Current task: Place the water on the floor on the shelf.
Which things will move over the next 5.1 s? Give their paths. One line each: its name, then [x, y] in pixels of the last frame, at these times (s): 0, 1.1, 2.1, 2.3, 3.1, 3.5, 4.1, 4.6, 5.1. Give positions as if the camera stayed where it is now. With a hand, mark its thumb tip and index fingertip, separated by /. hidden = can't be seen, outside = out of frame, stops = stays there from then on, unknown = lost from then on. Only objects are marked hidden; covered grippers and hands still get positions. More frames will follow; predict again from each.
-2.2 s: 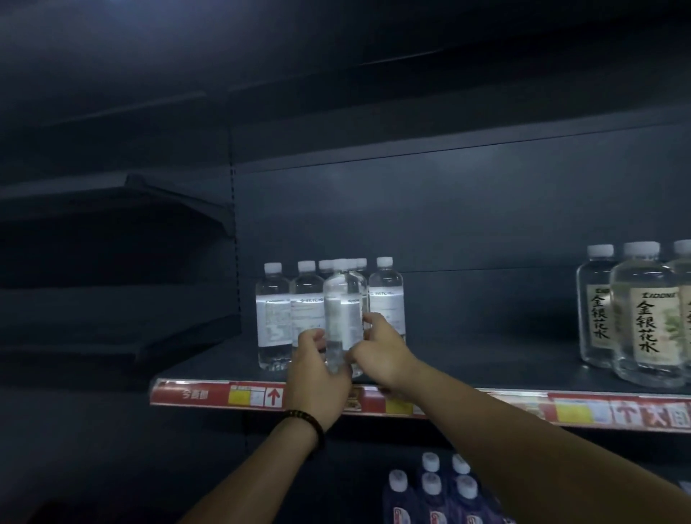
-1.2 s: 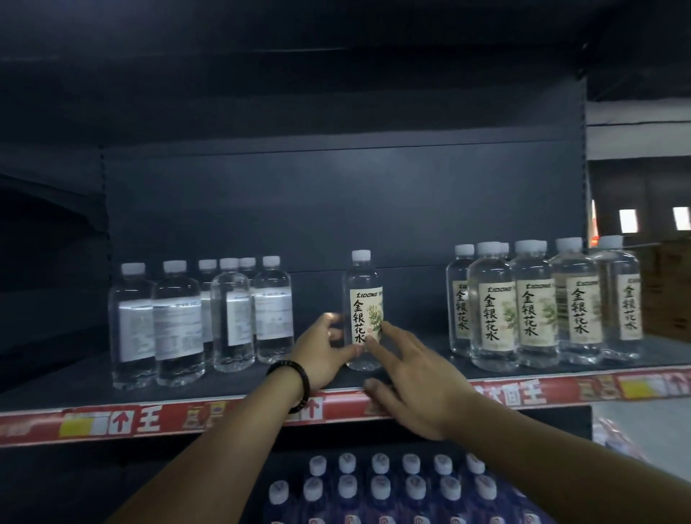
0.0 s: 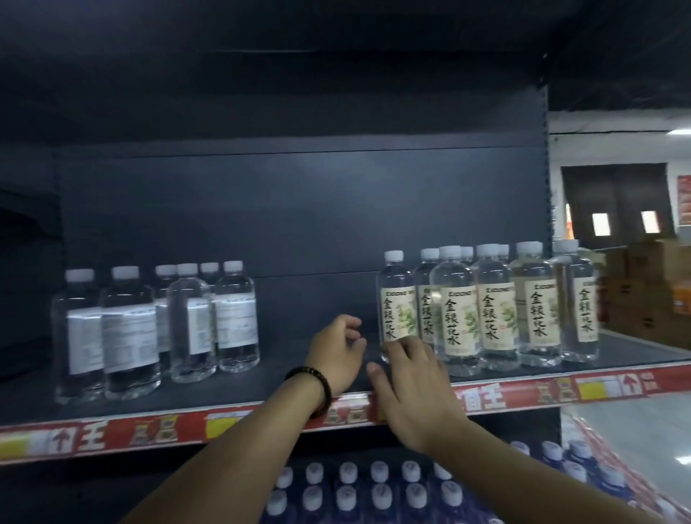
clear water bottle with white cap: [235, 318] [236, 319] [327, 316] [364, 315] [412, 314] stops
clear water bottle with white cap: [191, 323] [191, 323] [191, 323] [191, 323] [191, 323] [191, 323] [190, 322] [209, 323] [286, 316]
left hand: [359, 336]/[360, 320] [225, 362]/[217, 332] [331, 359]/[326, 337] [370, 358]/[353, 337] [403, 347]/[393, 340] [209, 344]/[210, 368] [167, 371]/[168, 344] [208, 371]/[194, 339] [286, 362]/[285, 339]
right hand: [374, 361]/[380, 352] [230, 353]/[249, 332] [319, 381]/[328, 337] [356, 376]/[365, 335] [407, 378]/[407, 349] [276, 373]/[277, 350] [194, 363]/[214, 333] [216, 359]/[232, 338] [287, 373]/[291, 345]

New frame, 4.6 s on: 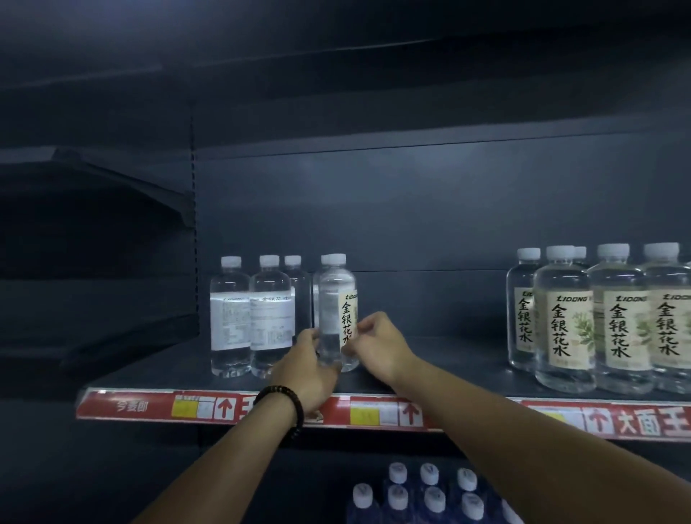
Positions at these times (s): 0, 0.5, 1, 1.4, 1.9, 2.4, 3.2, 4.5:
clear water bottle with white cap: [338, 313] [414, 311] [473, 310] [493, 308] [484, 311] stops
clear water bottle with white cap: [339, 301] [339, 301] [339, 301] [339, 301] [339, 301] [330, 306] [327, 308] [497, 319]
left hand: [340, 360]/[323, 327] [412, 358]/[406, 335] [467, 352]/[449, 332] [486, 353]/[474, 333] [397, 340]/[401, 336] [304, 353]/[317, 333] [309, 357]/[301, 306] [496, 362]/[476, 329]
right hand: [349, 349]/[360, 330] [427, 369]/[422, 341] [463, 382]/[474, 351] [474, 382]/[488, 361] [437, 361]/[436, 337] [332, 347]/[337, 329] [316, 353]/[332, 330] [496, 395]/[513, 315]

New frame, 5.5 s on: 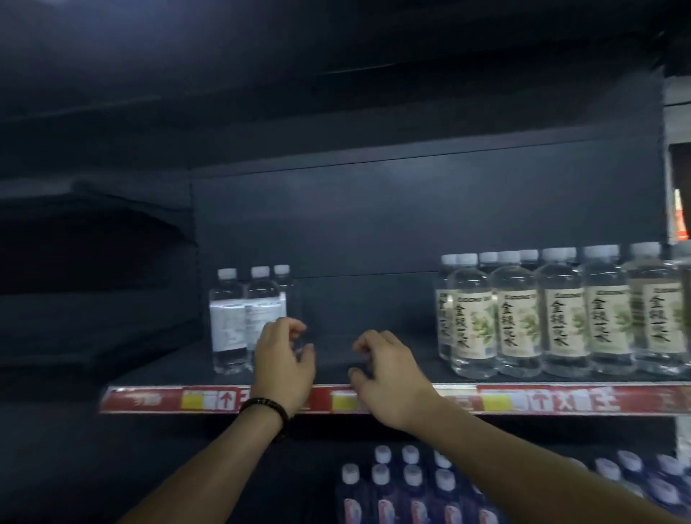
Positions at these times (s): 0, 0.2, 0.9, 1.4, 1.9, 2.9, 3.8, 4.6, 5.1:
clear water bottle with white cap: [262, 316] [262, 316] [277, 320] [349, 315] [411, 310] [423, 306] stops
clear water bottle with white cap: [228, 322] [228, 322] [228, 322] [228, 322] [228, 322] [229, 319] [269, 324] [376, 317] [419, 318]
left hand: [307, 348]/[306, 331] [251, 351]/[242, 326] [283, 354]/[264, 331] [354, 349]/[340, 327] [411, 342]/[405, 322] [247, 343]/[211, 330] [257, 347]/[269, 336] [395, 344]/[380, 328] [427, 351]/[410, 328]
right hand: [352, 372]/[355, 354] [286, 353]/[295, 332] [275, 356]/[287, 333] [344, 350]/[348, 349] [393, 377]/[407, 341] [294, 389]/[300, 356] [260, 392]/[273, 332] [383, 374]/[393, 310] [427, 390]/[425, 323]

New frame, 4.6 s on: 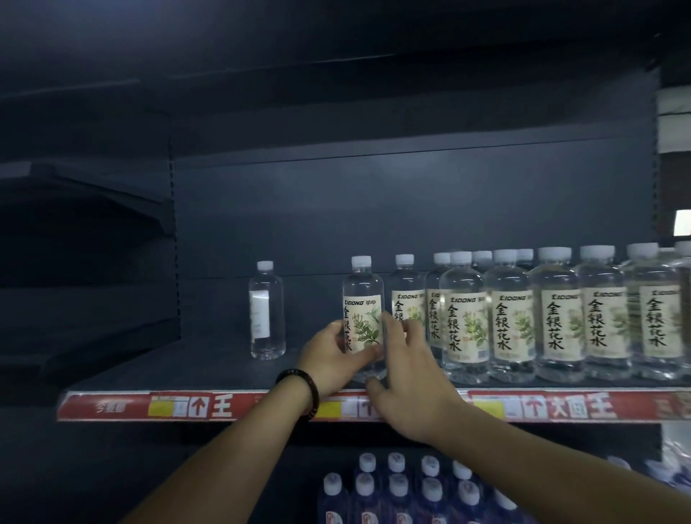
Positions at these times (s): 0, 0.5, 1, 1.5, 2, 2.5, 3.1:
clear water bottle with white cap: [364, 318] [410, 319] [419, 319] stops
clear water bottle with white cap: [267, 311] [267, 311] [267, 311] [266, 311] [278, 314] [309, 318] [367, 320]
left hand: [384, 347]/[368, 329] [418, 354]/[400, 330] [392, 350]/[380, 331] [293, 330]/[247, 320] [297, 336]/[282, 322] [340, 335]/[306, 322] [371, 346]/[368, 331]
right hand: [371, 379]/[383, 310] [418, 397]/[416, 324] [407, 395]/[401, 348] [308, 384]/[323, 350] [303, 392]/[322, 345] [334, 385]/[352, 334] [367, 404]/[373, 340]

